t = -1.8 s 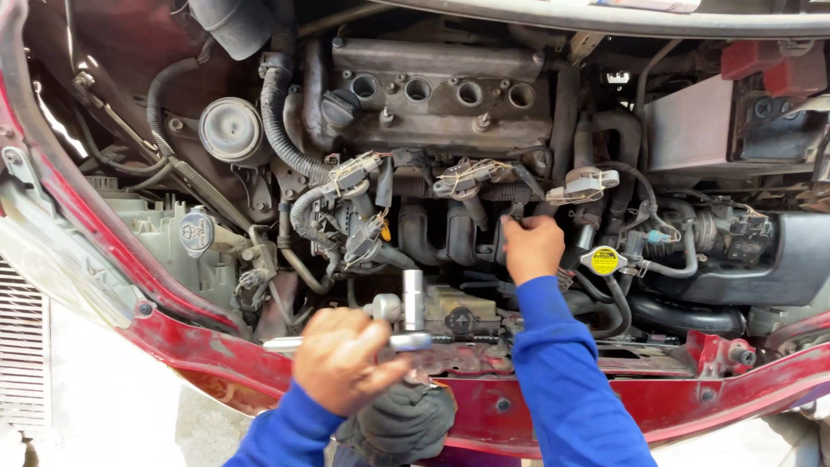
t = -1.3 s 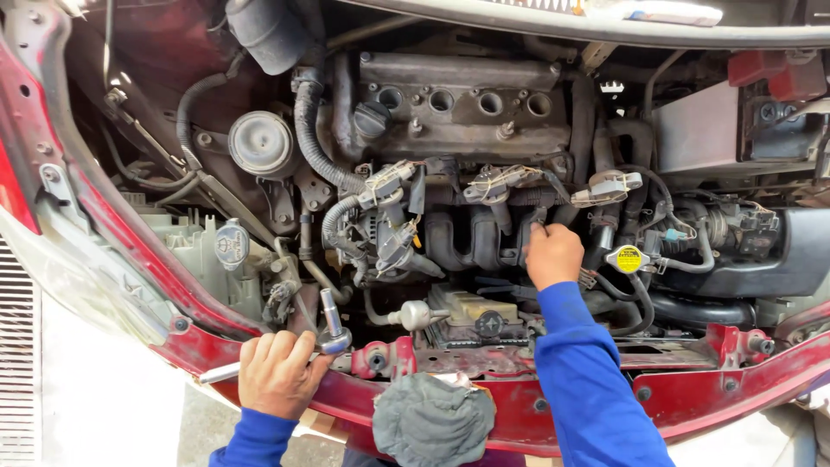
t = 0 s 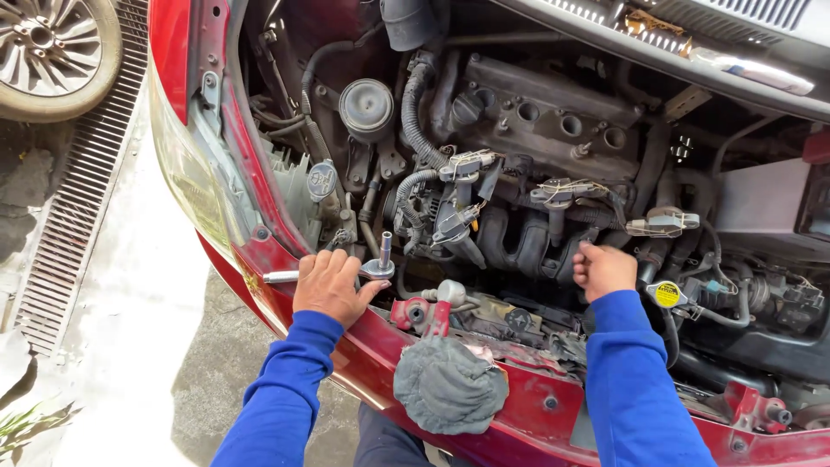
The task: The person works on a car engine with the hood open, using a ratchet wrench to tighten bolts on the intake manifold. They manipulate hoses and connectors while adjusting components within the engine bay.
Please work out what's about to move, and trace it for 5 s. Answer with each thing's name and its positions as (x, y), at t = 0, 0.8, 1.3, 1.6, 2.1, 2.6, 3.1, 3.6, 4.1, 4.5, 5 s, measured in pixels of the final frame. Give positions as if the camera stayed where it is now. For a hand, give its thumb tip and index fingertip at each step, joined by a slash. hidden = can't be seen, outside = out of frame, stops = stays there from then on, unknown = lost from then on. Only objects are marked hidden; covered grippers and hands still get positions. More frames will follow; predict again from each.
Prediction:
chrome ratchet wrench with socket: (335, 274) (335, 273) (335, 275) (335, 274) (333, 275) (334, 274) (334, 274) (394, 250) (400, 226) (404, 212) (398, 218)
small metal bolt: (586, 243) (606, 81) hidden hidden hidden hidden hidden hidden hidden hidden hidden
ignition coil with grey connector: (456, 226) (456, 226) (456, 226) (456, 226) (443, 216) (458, 225) (482, 245) (487, 232) stops
left hand: (383, 285)/(350, 278) (385, 284)/(351, 278) (386, 285)/(352, 280) (387, 282)/(352, 280) (383, 284)/(349, 280) (383, 284)/(350, 280) (383, 282)/(351, 279) (425, 260)/(412, 256) (434, 245)/(420, 234) (438, 223)/(427, 223) (426, 230)/(401, 217)
right hand: (583, 245)/(580, 250) (597, 88)/(603, 109) outside (544, 131)/(541, 148) (450, 199)/(475, 204) (462, 195)/(470, 195) (478, 218)/(488, 213) (465, 242)/(471, 238) (444, 241)/(452, 244) (452, 227)/(441, 229) (454, 214)/(446, 223)

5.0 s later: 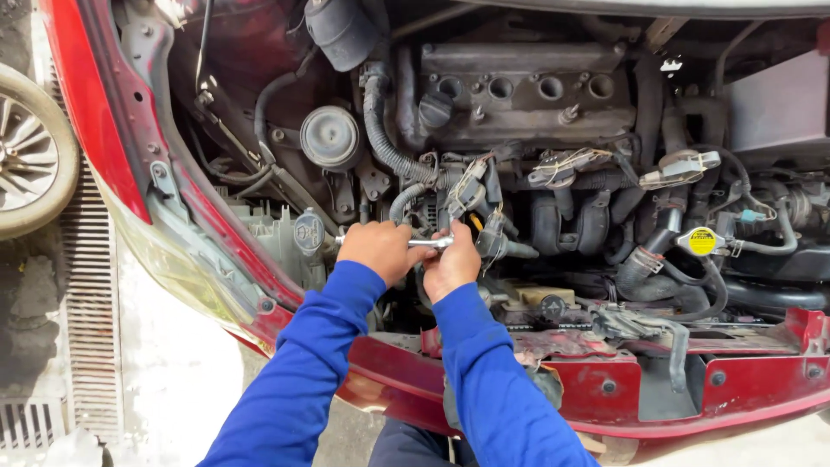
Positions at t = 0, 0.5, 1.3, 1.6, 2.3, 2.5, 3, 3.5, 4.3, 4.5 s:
chrome ratchet wrench with socket: (397, 241) (399, 243) (404, 232) (404, 247) (401, 238) (413, 225) (404, 229) (422, 217) (405, 250) (404, 241)
left hand: (429, 249)/(400, 241) (426, 248)/(399, 250) (413, 231)/(403, 232) (422, 253)/(409, 255) (417, 244)/(405, 237) (429, 228)/(422, 231) (423, 237)/(413, 235) (438, 225)/(431, 228) (416, 254)/(404, 251) (420, 242)/(410, 244)

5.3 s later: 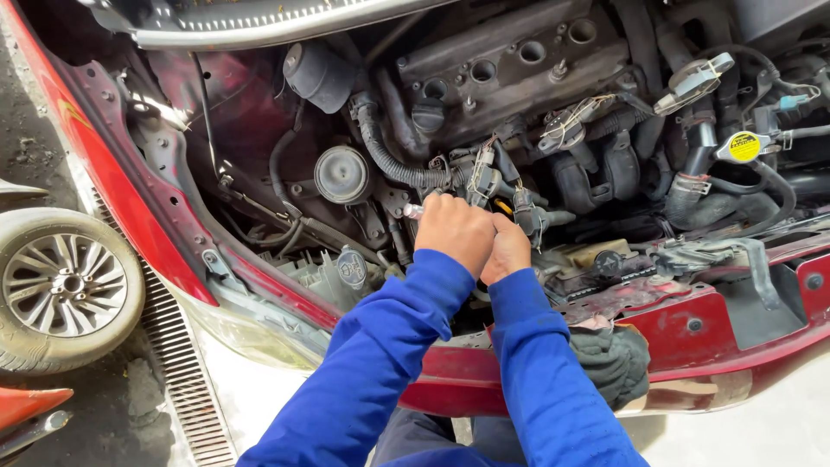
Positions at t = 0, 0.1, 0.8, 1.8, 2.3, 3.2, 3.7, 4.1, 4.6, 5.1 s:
chrome ratchet wrench with socket: (454, 221) (445, 235) (450, 253) (448, 247) (437, 242) (437, 230) (434, 245) (450, 255) (452, 258) (442, 256)
left hand: (478, 220)/(470, 227) (465, 231)/(457, 238) (455, 256)/(451, 255) (462, 248)/(449, 249) (458, 237)/(450, 240) (471, 241)/(459, 236) (464, 249)/(454, 246) (460, 258)/(445, 256) (464, 261)/(452, 257) (459, 251)/(453, 251)
right hand: (485, 214)/(485, 217) (483, 213)/(485, 219) (486, 211)/(481, 219) (490, 206)/(489, 213) (480, 215)/(489, 218) (477, 214)/(474, 221) (466, 219)/(475, 220) (486, 210)/(472, 216) (483, 212)/(487, 220) (479, 216)/(488, 220)

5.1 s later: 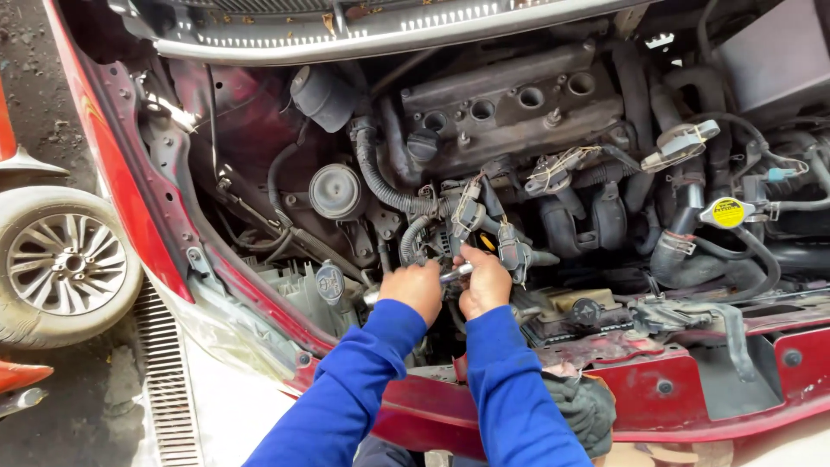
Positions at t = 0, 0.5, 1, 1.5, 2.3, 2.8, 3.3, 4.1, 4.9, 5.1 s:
chrome ratchet wrench with socket: (421, 283) (422, 281) (420, 277) (426, 276) (421, 281) (432, 281) (415, 292) (267, 302) stops
left hand: (438, 279)/(432, 279) (439, 281)/(436, 283) (440, 274)/(434, 275) (439, 278)/(439, 276) (446, 282)/(435, 281) (450, 279)/(438, 284) (422, 295)/(412, 295) (284, 298)/(274, 293) (285, 295)/(271, 303) (291, 296)/(274, 305)

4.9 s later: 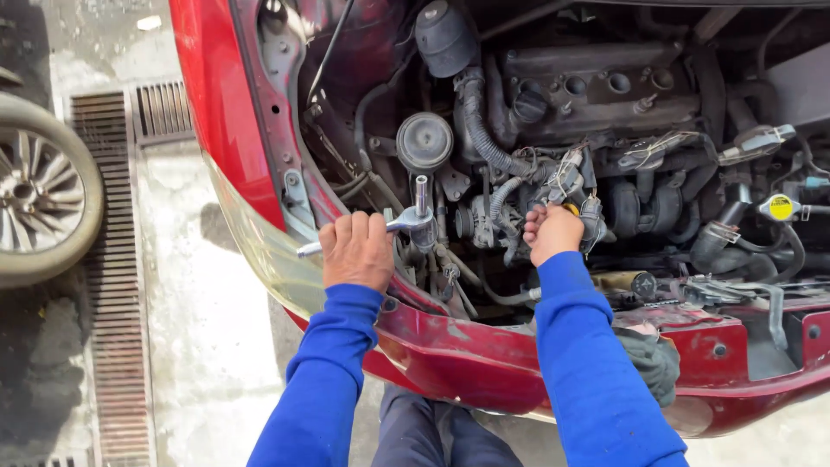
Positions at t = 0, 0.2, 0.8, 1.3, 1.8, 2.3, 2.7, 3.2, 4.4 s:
small metal bolt: hidden hidden hidden hidden (556, 211) (626, 65) (606, 164) (560, 205) hidden
right hand: (552, 203)/(537, 206) (547, 200)/(540, 205) (547, 201)/(536, 207) (547, 200)/(547, 201) (556, 213)/(555, 217) (619, 73)/(635, 59) (600, 178)/(599, 182) (564, 211)/(566, 214) (536, 187)/(548, 157)

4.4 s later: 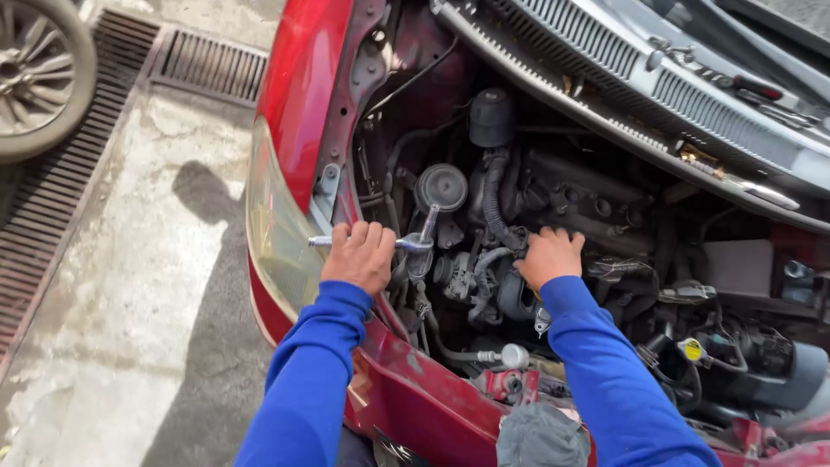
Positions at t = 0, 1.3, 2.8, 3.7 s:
grey corrugated wiring hose: (493, 211) (493, 211) (503, 209) (509, 211)
left hand: (383, 248)/(383, 246) (388, 243)/(384, 242) (398, 240)/(388, 240) (400, 240)/(390, 243)
right hand: (518, 266)/(535, 246) (523, 264)/(537, 248) (492, 227)/(510, 215) (498, 226)/(511, 217)

